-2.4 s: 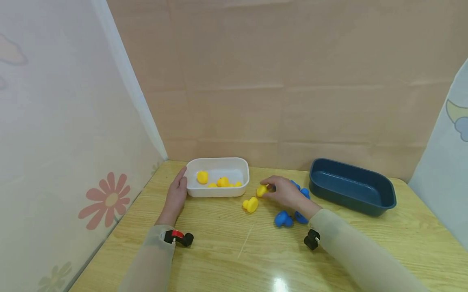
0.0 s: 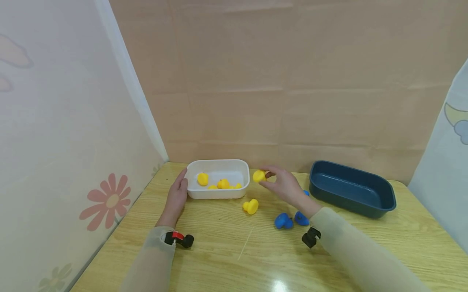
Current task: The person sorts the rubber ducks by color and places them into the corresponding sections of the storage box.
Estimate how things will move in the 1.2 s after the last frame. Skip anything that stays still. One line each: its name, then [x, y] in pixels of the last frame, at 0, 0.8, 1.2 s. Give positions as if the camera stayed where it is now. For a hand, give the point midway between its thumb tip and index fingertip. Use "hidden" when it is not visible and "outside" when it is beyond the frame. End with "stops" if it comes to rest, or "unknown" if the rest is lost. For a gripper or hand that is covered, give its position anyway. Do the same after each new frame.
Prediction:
yellow rubber duck: [260, 176] [248, 170] [242, 169]
right hand: [264, 178] [251, 171] [246, 170]

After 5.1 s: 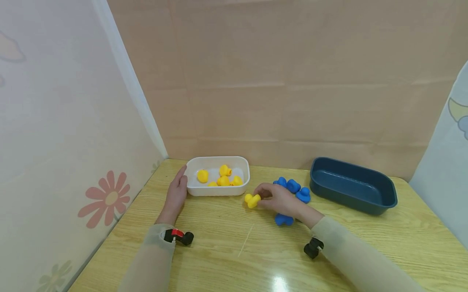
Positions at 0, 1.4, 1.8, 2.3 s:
yellow rubber duck: [252, 200] [247, 175] [243, 172] [239, 172]
right hand: [259, 202] [254, 177] [250, 174] [246, 174]

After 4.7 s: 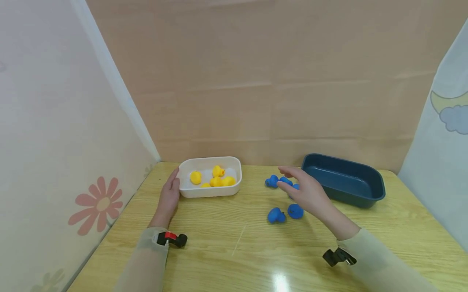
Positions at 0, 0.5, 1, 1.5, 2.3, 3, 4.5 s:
dark blue plastic tray: [343, 181] [343, 181] [343, 181] [343, 181] [343, 181] [342, 180] [334, 177]
right hand: [283, 177] [305, 181] [327, 182] [343, 183] [373, 178] [386, 179] [376, 179]

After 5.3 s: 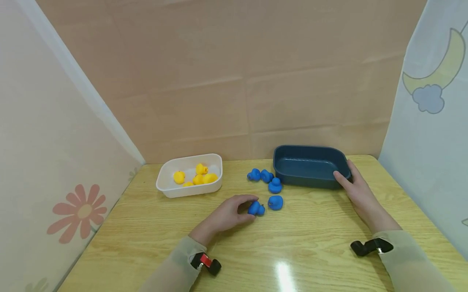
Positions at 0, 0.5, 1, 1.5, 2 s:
blue rubber duck: hidden [255, 208] [254, 188] [262, 174] [275, 164]

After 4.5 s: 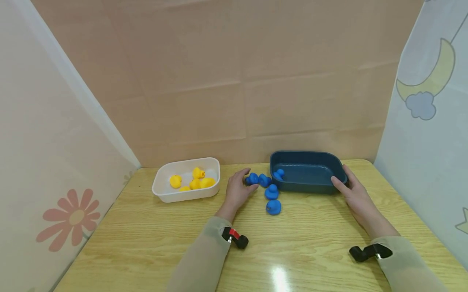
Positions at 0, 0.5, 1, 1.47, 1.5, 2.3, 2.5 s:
blue rubber duck: [252, 179] [251, 179] [251, 179] [250, 178] [250, 178] [252, 172] [255, 170]

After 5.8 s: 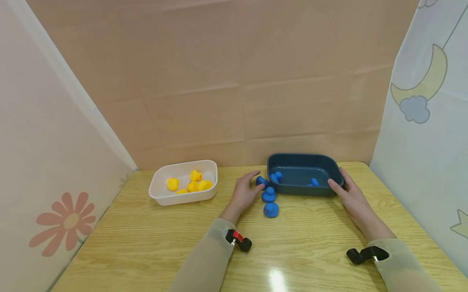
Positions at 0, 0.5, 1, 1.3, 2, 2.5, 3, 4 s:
blue rubber duck: [263, 182] [262, 182] [262, 185] [262, 185] [260, 183] [258, 177] [256, 175] [275, 173]
left hand: [266, 179] [267, 180] [267, 183] [266, 184] [263, 183] [261, 178] [259, 176] [279, 173]

